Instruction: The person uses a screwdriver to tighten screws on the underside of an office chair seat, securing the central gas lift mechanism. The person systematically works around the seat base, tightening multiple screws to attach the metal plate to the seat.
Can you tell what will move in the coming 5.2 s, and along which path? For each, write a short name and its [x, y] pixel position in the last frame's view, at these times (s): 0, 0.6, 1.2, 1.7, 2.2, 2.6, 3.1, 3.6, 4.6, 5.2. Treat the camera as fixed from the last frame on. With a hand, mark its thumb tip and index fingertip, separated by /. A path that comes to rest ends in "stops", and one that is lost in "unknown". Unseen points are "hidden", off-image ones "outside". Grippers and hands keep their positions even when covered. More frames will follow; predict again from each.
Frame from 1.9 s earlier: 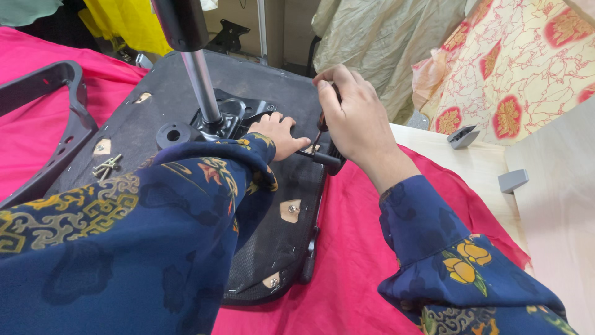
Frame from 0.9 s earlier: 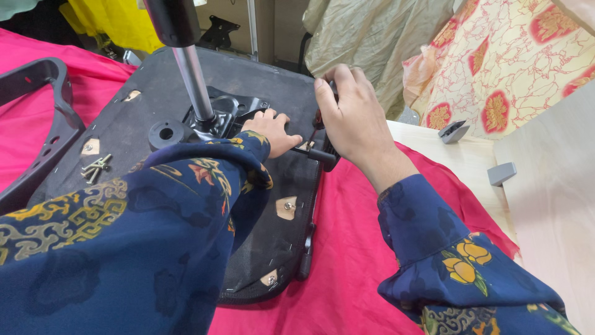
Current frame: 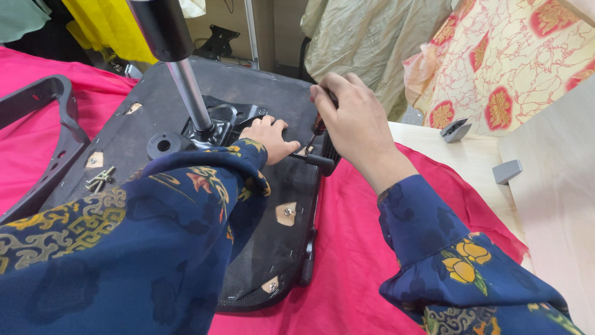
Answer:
right hand: [317, 91]/[322, 92] [318, 90]/[322, 81] [323, 88]/[318, 70] [320, 89]/[311, 70] [325, 88]/[313, 76] [318, 87]/[319, 81] [321, 88]/[313, 84] [320, 88]/[313, 81] [312, 96]/[309, 91] [328, 88]/[322, 80]

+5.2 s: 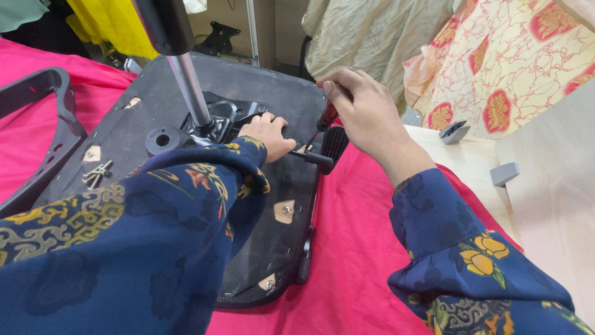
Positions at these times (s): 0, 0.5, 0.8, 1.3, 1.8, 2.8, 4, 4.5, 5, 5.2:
screwdriver with red and black handle: [325, 120] [309, 121] [306, 121] [314, 116] [313, 115] [314, 117] [318, 117] [314, 118] stops
right hand: [330, 87]/[323, 79] [298, 97]/[302, 88] [308, 89]/[299, 83] [317, 84]/[307, 68] [319, 86]/[307, 72] [320, 81]/[317, 50] [325, 88]/[317, 71] [317, 91]/[311, 74] [314, 93]/[313, 84] [321, 85]/[316, 63]

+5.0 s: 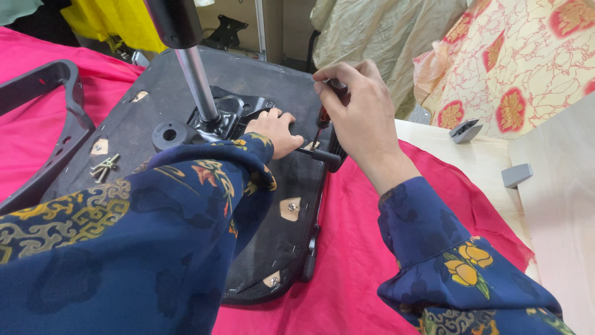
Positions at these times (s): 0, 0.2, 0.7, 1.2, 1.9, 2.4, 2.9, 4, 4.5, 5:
screwdriver with red and black handle: [324, 115] [323, 117] [326, 118] [327, 118] [329, 117] [327, 120] [333, 116] [323, 163] [311, 180] [310, 179]
left hand: [299, 139]/[291, 118] [300, 140]/[290, 118] [299, 140]/[290, 118] [299, 140]/[290, 118] [298, 139]/[289, 118] [297, 145]/[293, 118] [312, 147]/[316, 143] [311, 146]/[318, 136] [315, 142]/[316, 134] [315, 150]/[309, 133]
right hand: [324, 88]/[322, 79] [331, 80]/[326, 57] [335, 83]/[331, 64] [330, 85]/[332, 81] [339, 86]/[333, 72] [333, 91]/[328, 84] [337, 90]/[338, 88] [324, 177]/[316, 165] [305, 195]/[301, 185] [302, 195]/[298, 187]

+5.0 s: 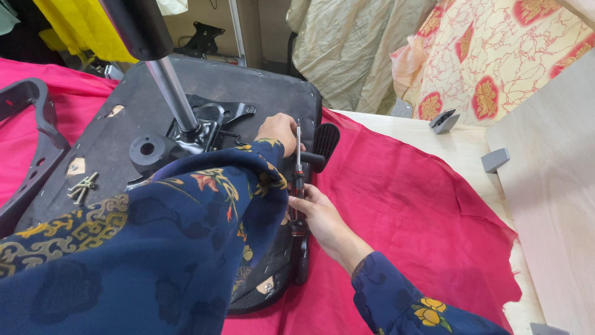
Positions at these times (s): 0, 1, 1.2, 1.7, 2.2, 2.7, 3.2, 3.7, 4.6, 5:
left hand: [301, 151]/[295, 135] [300, 145]/[301, 133] [298, 148]/[307, 135] [299, 149]/[300, 133] [301, 150]/[300, 133] [298, 138]/[305, 134] [300, 147]/[300, 133] [298, 146]/[303, 134] [296, 141]/[300, 133] [303, 141]/[308, 133]

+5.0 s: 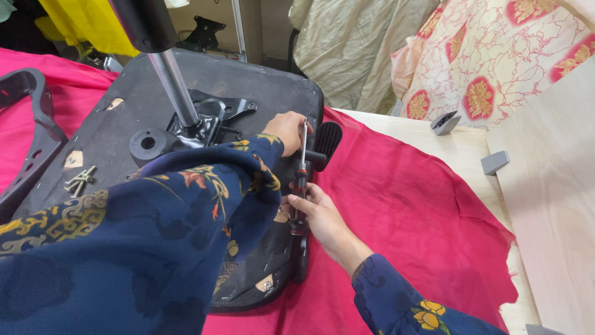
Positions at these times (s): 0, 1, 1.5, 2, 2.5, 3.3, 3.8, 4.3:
left hand: [302, 139]/[308, 132] [300, 144]/[306, 140] [297, 147]/[298, 134] [299, 148]/[295, 142] [294, 148]/[299, 145] [299, 147]/[299, 142] stops

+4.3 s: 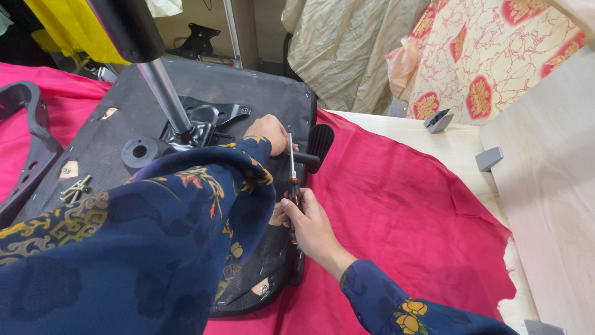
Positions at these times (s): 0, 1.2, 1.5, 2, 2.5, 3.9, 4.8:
screwdriver with red and black handle: [294, 186] [295, 185] [295, 185] [292, 193] [289, 220] [276, 239] [277, 240]
left hand: [294, 149]/[289, 144] [296, 149]/[293, 144] [298, 139]/[293, 136] [293, 147]/[283, 151] [299, 187]/[286, 141] [276, 234]/[264, 200] [278, 233]/[264, 199]
right hand: [285, 201]/[285, 199] [286, 199]/[286, 199] [286, 199]/[286, 198] [286, 214]/[289, 205] [288, 246]/[293, 227] [281, 266]/[289, 246] [282, 269]/[289, 247]

